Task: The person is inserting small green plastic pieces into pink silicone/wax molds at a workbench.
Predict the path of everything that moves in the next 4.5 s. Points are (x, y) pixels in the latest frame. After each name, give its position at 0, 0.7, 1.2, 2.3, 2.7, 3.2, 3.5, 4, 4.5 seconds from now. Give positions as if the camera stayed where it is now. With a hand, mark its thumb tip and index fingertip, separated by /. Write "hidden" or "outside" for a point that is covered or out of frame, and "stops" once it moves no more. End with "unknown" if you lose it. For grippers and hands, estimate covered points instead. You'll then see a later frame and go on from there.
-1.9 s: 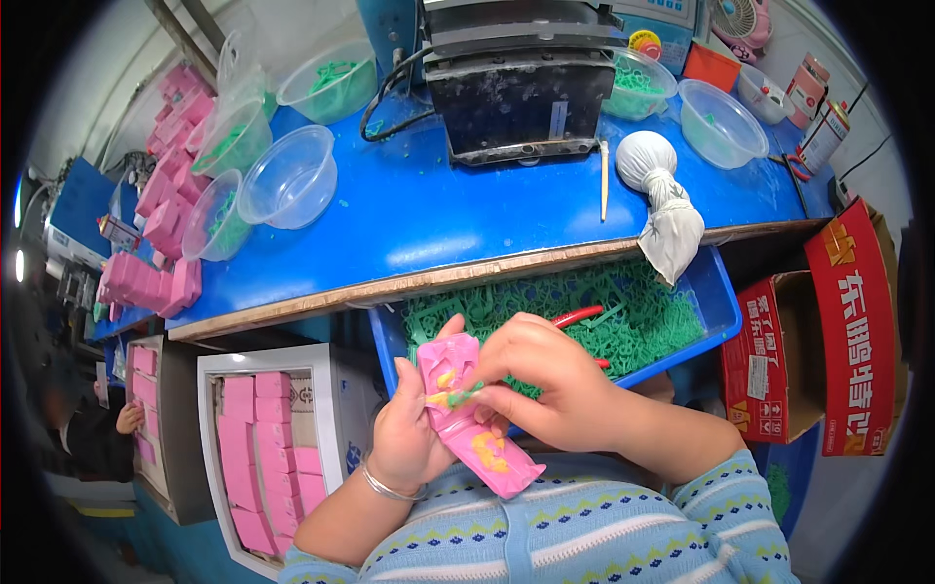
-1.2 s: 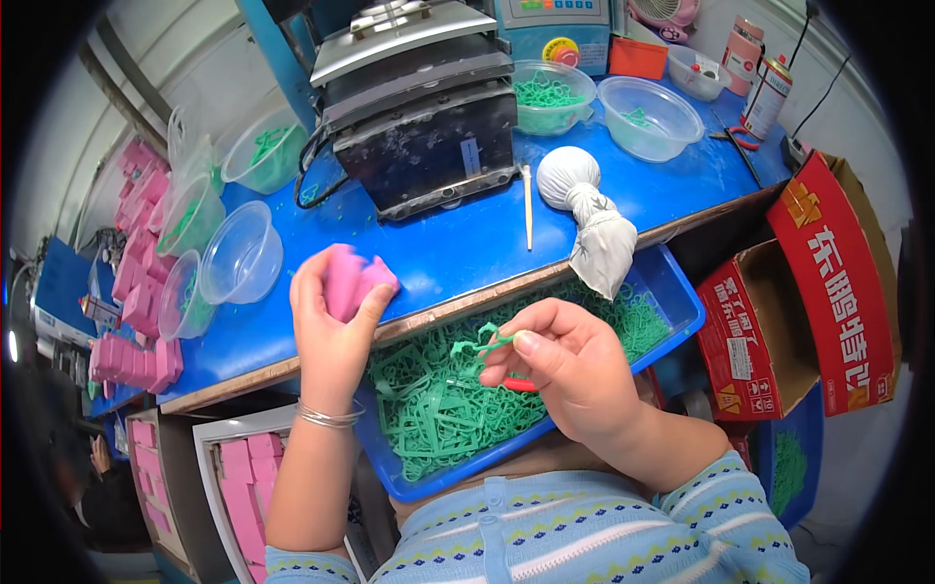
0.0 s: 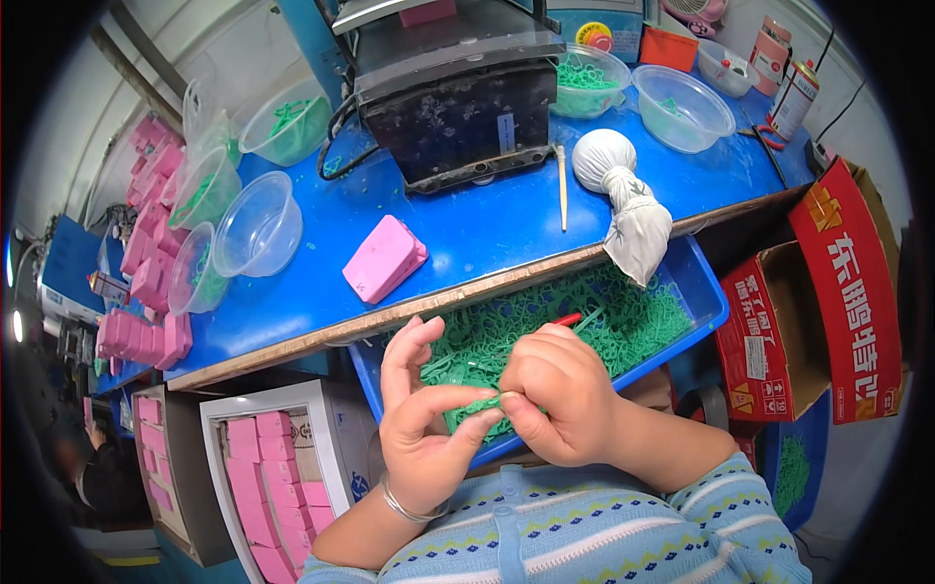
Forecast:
pink silicone mold: (384, 258) (384, 258) (398, 254) (441, 406) (467, 390) (495, 401) (486, 400) (482, 376) (470, 369)
left hand: (502, 418)/(487, 397) (493, 412)/(474, 376) (414, 281)/(361, 229) (378, 345)/(477, 311) (451, 369)/(443, 355) (484, 388)/(473, 374) (463, 372)/(461, 373) (455, 381)/(451, 346) (455, 383)/(454, 328)
right hand: (497, 408)/(512, 395) (501, 406)/(517, 390) (632, 68)/(637, 56) (469, 365)/(471, 344) (485, 377)/(487, 358) (493, 388)/(488, 362) (482, 401)/(487, 370) (497, 384)/(484, 350) (512, 370)/(486, 327)

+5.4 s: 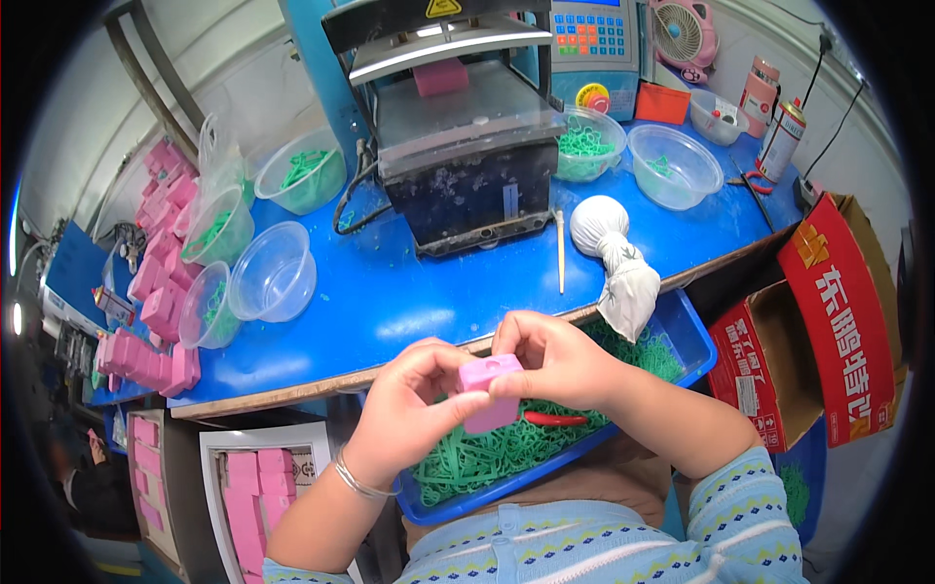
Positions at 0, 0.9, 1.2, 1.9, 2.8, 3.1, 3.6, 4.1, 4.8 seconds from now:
pink silicone mold: (489, 391) (298, 314) (437, 316) (493, 454) (473, 140) (452, 89) hidden hidden hidden
pink silicone mold: (440, 77) (477, 206) (458, 236) (414, 306) (430, 314) (435, 305) (437, 324) (249, 476) (300, 460)
clear plastic plate: (462, 117) (497, 288) (476, 420) (497, 434) (500, 250) (469, 141) (465, 135) (472, 115) (474, 126)
left hand: (488, 401)/(477, 376) (352, 347)/(263, 270) (461, 370)/(427, 267) (500, 493)/(494, 485) (456, 335)/(414, 283) (459, 330)/(412, 276) (463, 356)/(401, 283) (274, 481)/(223, 466) (308, 489)/(302, 475)
right hand: (492, 389)/(501, 366) (582, 331)/(510, 304) (546, 460)/(494, 429) (540, 495)/(507, 476) (629, 280)/(528, 255) (568, 125)/(513, 135) (548, 119)/(522, 165) (562, 97)/(542, 129) (564, 99)/(543, 128)

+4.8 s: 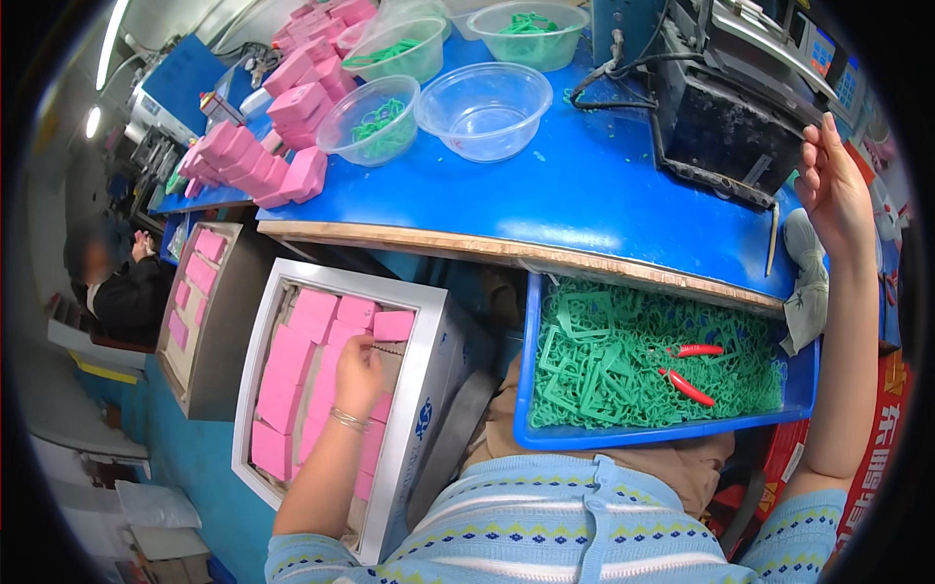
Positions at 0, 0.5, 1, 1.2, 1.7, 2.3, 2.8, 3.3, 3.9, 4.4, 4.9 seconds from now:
pink silicone mold: (380, 407) (377, 408) (433, 365) (625, 396) (699, 377) (694, 376) (642, 402) (645, 424) (624, 415) (641, 421) (642, 412)
small green wax piece: hidden hidden hidden hidden (620, 395) (607, 373) (574, 360) (591, 393) (585, 379) (603, 394) hidden
left hand: (374, 356)/(373, 338) (379, 404)/(371, 377) (406, 373)/(394, 332) (558, 411)/(560, 361) (616, 410)/(621, 332) (623, 419)/(608, 324) (536, 300)/(602, 368) (562, 336)/(623, 367) (546, 321)/(617, 350) (575, 344)/(630, 367) (610, 363)/(623, 351)
right hand: (824, 120)/(801, 129) (806, 229)/(771, 268) (650, 419)/(657, 389) (581, 452)/(587, 414) (632, 394)/(621, 401) (676, 356)/(625, 361) (623, 444)/(625, 396) (582, 455)/(588, 371) (622, 401)/(627, 361) (615, 397)/(620, 370) (617, 401)/(630, 378)

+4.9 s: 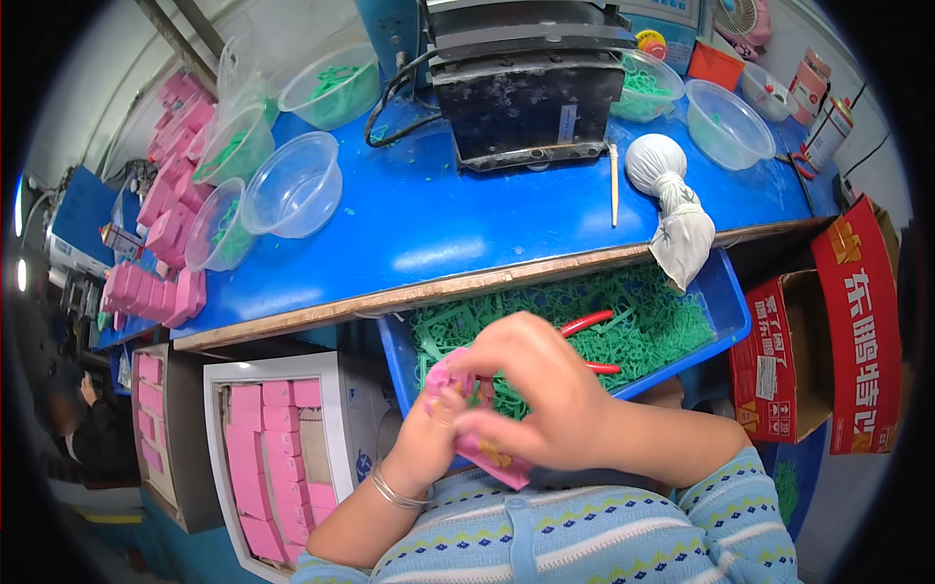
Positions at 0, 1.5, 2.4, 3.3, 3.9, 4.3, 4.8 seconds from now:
pink silicone mold: (475, 423) (424, 228) (424, 228) (425, 229) (475, 370) (482, 379) (490, 393)
small green wax piece: hidden (520, 353) (523, 388) hidden hidden hidden hidden
left hand: (442, 383)/(483, 359) (508, 365)/(508, 364) (521, 406)/(507, 386) (435, 262)/(391, 209) (374, 300)/(463, 285) (407, 311)/(511, 287) (423, 326)/(521, 299)
right hand: (465, 415)/(464, 391) (539, 364)/(539, 349) (530, 391)/(550, 388) (672, 83)/(674, 82) (499, 356)/(514, 332) (504, 342)/(510, 329) (503, 347)/(481, 361)

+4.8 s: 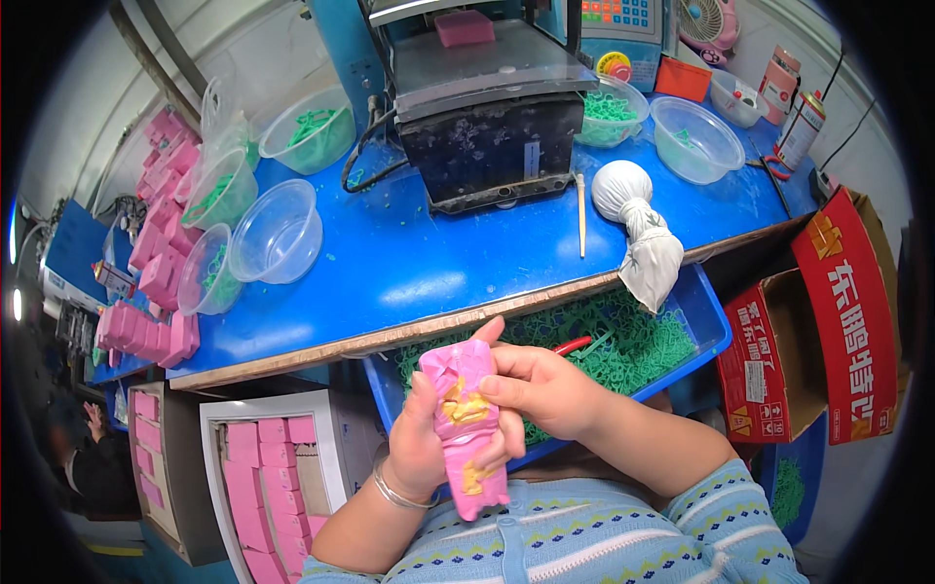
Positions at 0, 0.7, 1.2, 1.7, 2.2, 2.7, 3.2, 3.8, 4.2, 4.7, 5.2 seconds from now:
pink silicone mold: (465, 28) (465, 28) (465, 28) (465, 28) (465, 28) (465, 28) (465, 28) (504, 114) (464, 172) (419, 246) (419, 246)
pink silicone mold: (466, 428) (490, 422) (498, 437) (488, 416) (477, 390) (491, 406) (412, 306) (280, 284) (446, 263) (500, 372) (490, 223)
clear plastic plate: (488, 67) (488, 67) (488, 67) (488, 67) (488, 67) (488, 67) (488, 67) (523, 213) (487, 404) (505, 370) (511, 307)
left hand: (401, 368)/(496, 335) (472, 407)/(465, 387) (480, 419)/(475, 396) (477, 406)/(476, 374) (450, 392)/(455, 348) (481, 414)/(482, 387) (423, 317)/(388, 266) (353, 308)/(245, 252) (466, 312)/(411, 221) (516, 424)/(502, 392) (407, 311)/(341, 251)
right hand: (479, 383)/(460, 396) (501, 410)/(504, 394) (493, 432)/(511, 412) (503, 408)/(499, 384) (505, 388)/(495, 361) (495, 414)/(506, 378) (547, 206)/(512, 211) (621, 284)/(549, 240) (561, 451)/(506, 415) (553, 438)/(522, 424) (618, 377)/(542, 336)

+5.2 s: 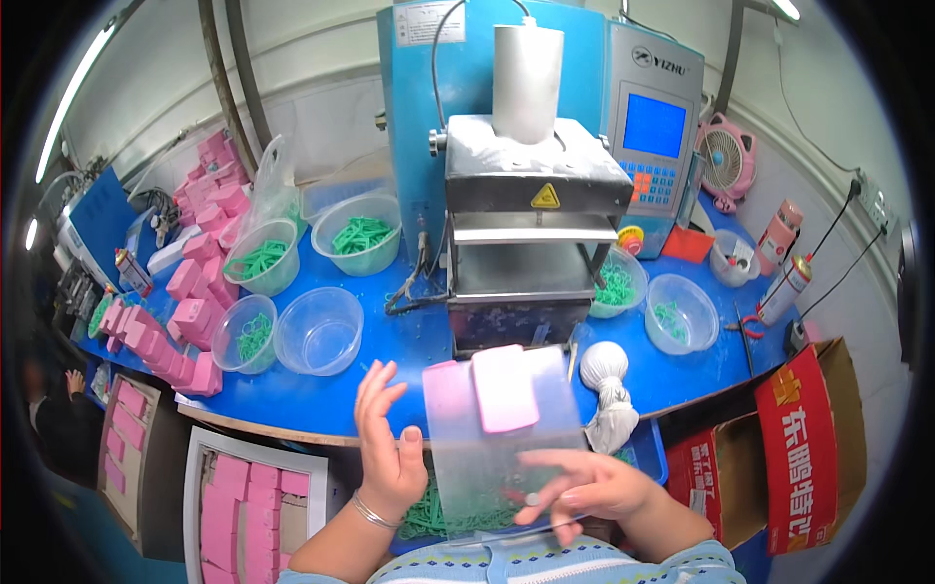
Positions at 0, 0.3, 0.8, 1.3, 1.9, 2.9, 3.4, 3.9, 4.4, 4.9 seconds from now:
pink silicone mold: (447, 390) (455, 386) (452, 411) (396, 463) (302, 502) (290, 493) stops
pink silicone mold: (504, 388) (550, 292) (524, 206) hidden hidden hidden hidden hidden hidden hidden
pink silicone mold: hidden hidden (295, 574) (295, 574) (295, 574) (444, 474) (439, 474) (396, 464) (438, 512) (428, 505)
clear plastic plate: (505, 445) (534, 359) (531, 263) (540, 272) (523, 263) (514, 292) stops
small green wax piece: hidden hidden hidden hidden hidden hidden (428, 475) (350, 437) (415, 475) (405, 466)
left hand: (435, 434)/(392, 378) (467, 416)/(438, 372) (472, 435)/(445, 383) (423, 488)/(389, 443) (313, 518)/(307, 508) (389, 478)/(416, 444) (423, 479)/(409, 443) (320, 445)/(377, 413) (376, 444)/(421, 438) (366, 441)/(420, 450)
right hand: (567, 499)/(522, 461) (633, 404)/(571, 366) (635, 286)/(596, 307) (652, 288)/(624, 300) (631, 274)/(608, 294) (415, 496)/(442, 475) (438, 461)/(428, 470) (438, 483)/(437, 488) (414, 507)/(390, 450) (427, 480)/(409, 451)

